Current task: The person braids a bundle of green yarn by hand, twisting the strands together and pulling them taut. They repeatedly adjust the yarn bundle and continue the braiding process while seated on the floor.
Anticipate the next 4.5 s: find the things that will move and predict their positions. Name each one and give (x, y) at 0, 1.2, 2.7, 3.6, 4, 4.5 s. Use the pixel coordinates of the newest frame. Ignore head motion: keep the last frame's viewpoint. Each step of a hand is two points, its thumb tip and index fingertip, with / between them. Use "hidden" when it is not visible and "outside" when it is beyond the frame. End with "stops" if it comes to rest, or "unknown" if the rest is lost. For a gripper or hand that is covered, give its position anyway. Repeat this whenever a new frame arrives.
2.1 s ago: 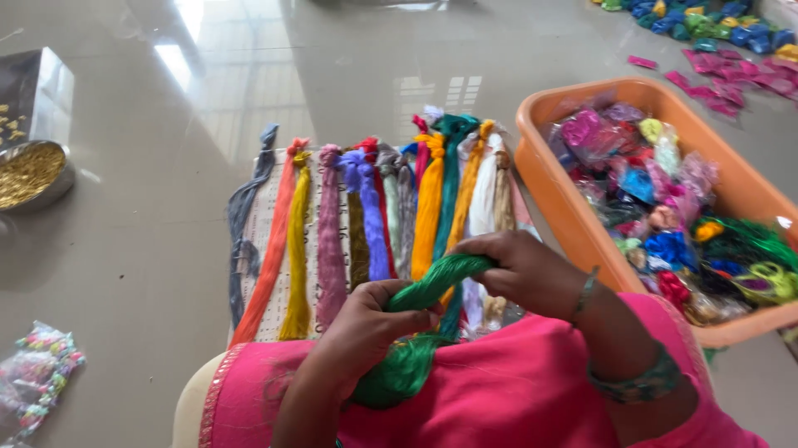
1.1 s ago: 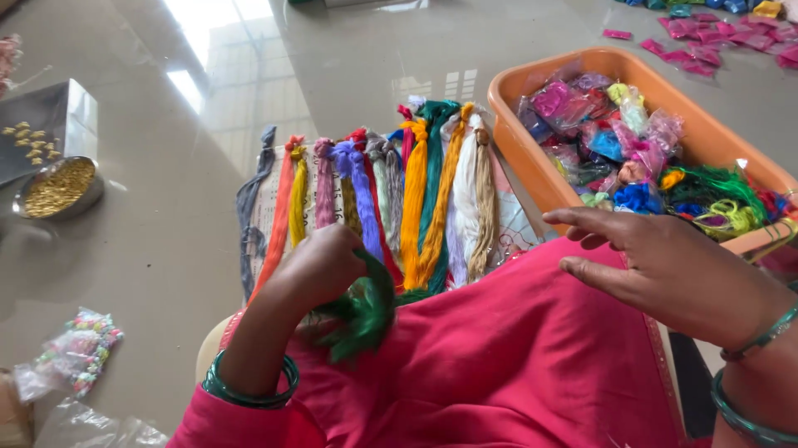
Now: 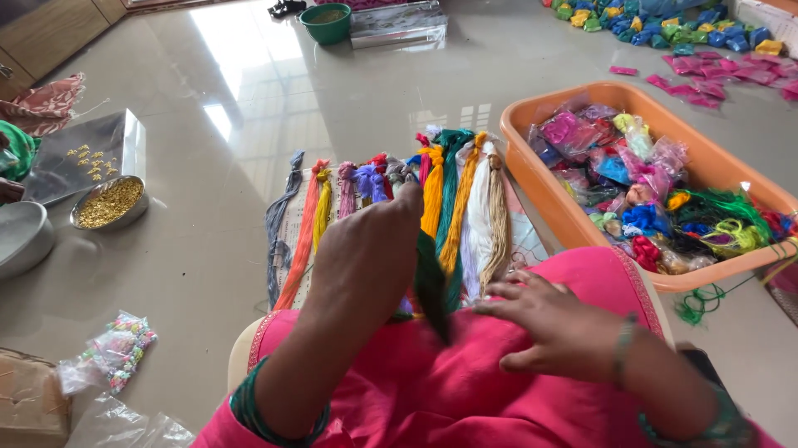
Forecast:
green yarn bundle: (430, 284) (445, 270) (457, 311) (460, 325) (491, 326) (477, 316)
left hand: (399, 223)/(400, 212) (427, 231)/(452, 156) (424, 237)/(453, 168) (478, 229)/(500, 168) (475, 232)/(507, 168) (464, 235)/(501, 160)
right hand: (500, 330)/(489, 288) (399, 291)/(415, 195) (455, 350)/(433, 342) (458, 287)/(426, 201) (472, 268)/(464, 271) (474, 294)/(463, 295)

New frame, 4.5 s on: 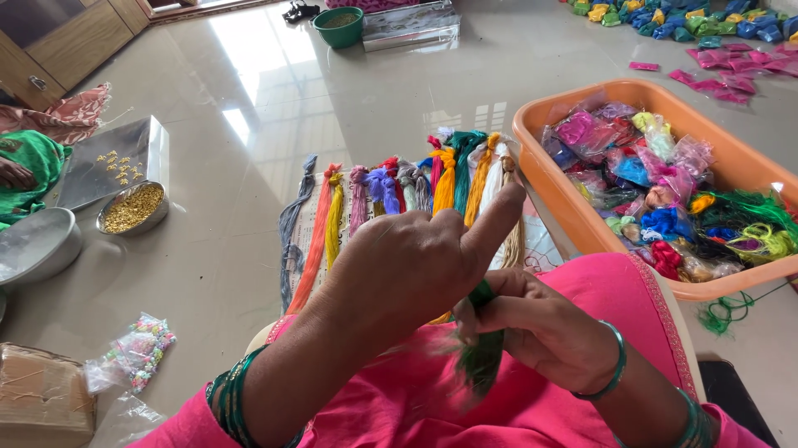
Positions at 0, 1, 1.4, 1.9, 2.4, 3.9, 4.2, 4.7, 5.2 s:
green yarn bundle: (481, 342) (484, 320) (492, 329) (495, 359) (497, 306) (343, 325) (348, 328) (363, 314) (358, 320)
left hand: (468, 256)/(506, 178) (467, 254)/(507, 189) (487, 258)/(515, 198) (464, 258)/(507, 194) (468, 255)/(496, 196) (358, 227)/(337, 230) (388, 204)/(373, 252) (425, 206)/(386, 247) (363, 275)/(359, 265)
right hand: (480, 317)/(468, 317) (488, 332)/(473, 332) (513, 357)/(485, 381) (509, 298)/(523, 332) (493, 322)/(477, 314) (367, 303)/(346, 290) (398, 223)/(355, 266) (411, 223)/(365, 243) (428, 222)/(414, 225)

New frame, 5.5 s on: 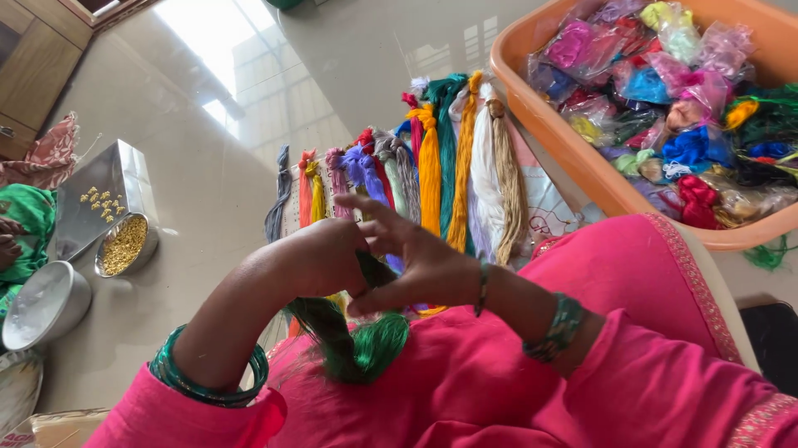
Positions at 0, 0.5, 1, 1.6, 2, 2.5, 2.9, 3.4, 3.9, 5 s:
green yarn bundle: (364, 346) (365, 319) (345, 311) (349, 311) (354, 311) (344, 314) (351, 337) (364, 324) (385, 307) (394, 278)
left hand: (363, 303)/(375, 271) (395, 254)/(376, 251) (349, 281)/(343, 282) (334, 230)/(357, 264) (322, 231)/(360, 263) (312, 237)/(355, 271) (372, 234)/(378, 284) (406, 221)/(379, 282) (409, 230)/(399, 261) (392, 296)/(397, 306)
right hand: (362, 314)/(338, 197) (373, 254)/(357, 210) (407, 230)/(389, 229) (435, 238)/(414, 195) (431, 242)/(420, 204) (379, 271)/(384, 294) (372, 262)/(352, 292) (384, 249)/(370, 257) (414, 218)/(407, 230) (444, 168)/(435, 179)

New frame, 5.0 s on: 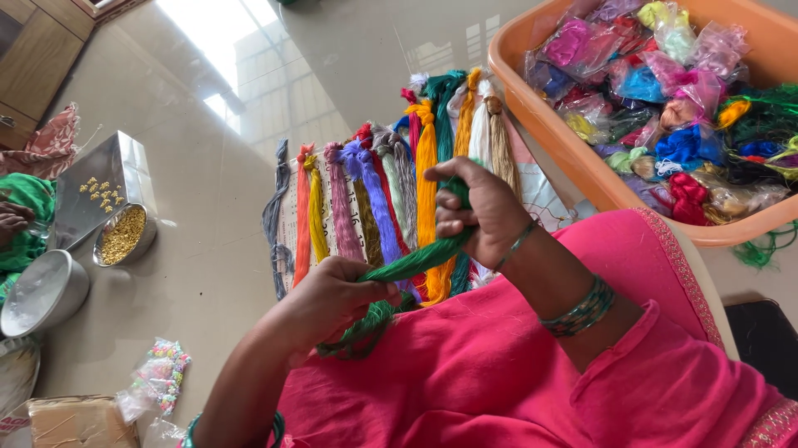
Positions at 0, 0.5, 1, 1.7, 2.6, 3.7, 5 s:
green yarn bundle: (393, 271) (383, 284) (369, 274) (360, 323) (369, 287) (354, 315) (368, 317)
left hand: (390, 290)/(395, 299) (364, 293)/(370, 306) (347, 274)/(356, 296) (393, 282)/(401, 285) (376, 314)/(371, 327) (364, 277)/(361, 288) (383, 277)/(373, 285)
right hand: (444, 163)/(435, 174) (420, 190)/(396, 206) (421, 290)/(403, 279) (370, 311)/(335, 214) (431, 274)/(413, 291) (465, 242)/(456, 241) (453, 281)/(430, 246)

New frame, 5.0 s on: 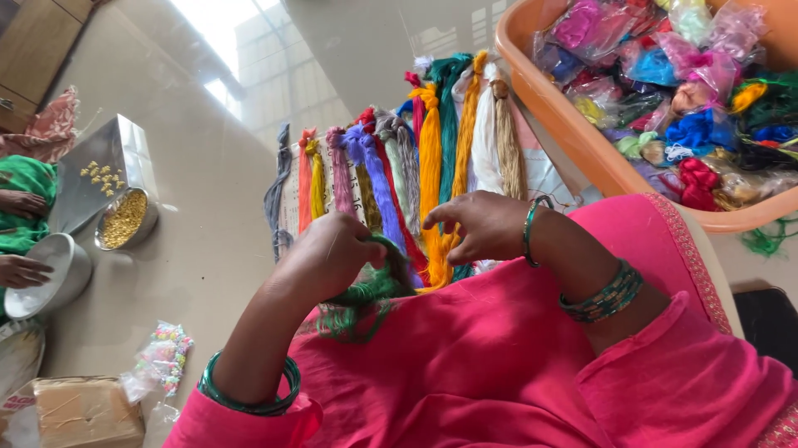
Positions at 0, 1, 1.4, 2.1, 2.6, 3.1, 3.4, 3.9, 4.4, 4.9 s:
green yarn bundle: (367, 294) (346, 271) (346, 253) (365, 299) (361, 303) (357, 283) (351, 254) (335, 242) (334, 236) (342, 240)
left hand: (381, 255)/(372, 263) (350, 255)/(340, 269) (336, 274)/(332, 285) (373, 283)/(385, 270) (391, 272)/(396, 266) (373, 275)/(381, 271) (363, 268)/(373, 264) (337, 260)/(346, 261) (327, 259)/(342, 255) (337, 262)/(350, 263)
right hand: (451, 260)/(428, 226) (392, 235)/(369, 224) (410, 238)/(396, 229) (361, 320)/(328, 223) (369, 267)/(349, 233) (372, 276)/(358, 261) (378, 272)/(370, 271) (399, 246)/(372, 234) (414, 212)/(375, 208) (445, 187)/(436, 201)

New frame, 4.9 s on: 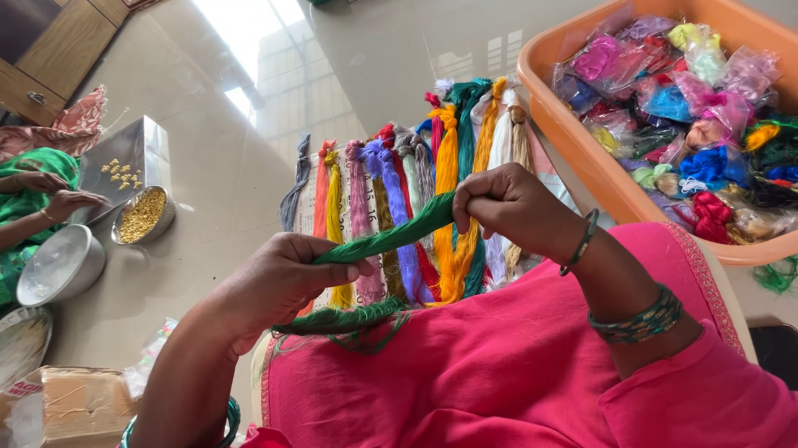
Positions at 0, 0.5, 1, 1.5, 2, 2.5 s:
green yarn bundle: (362, 249) (373, 251) (397, 241) (325, 232) (298, 212) (370, 229)
left hand: (355, 270)/(368, 272) (370, 272)/(382, 282) (389, 283)/(403, 283) (283, 268)/(313, 267) (222, 232)/(253, 213) (382, 231)/(393, 235)
right hand: (466, 205)/(455, 217) (475, 225)/(451, 233) (482, 180)/(465, 163) (438, 198)/(425, 172) (410, 229)/(410, 215) (401, 205)/(387, 199)

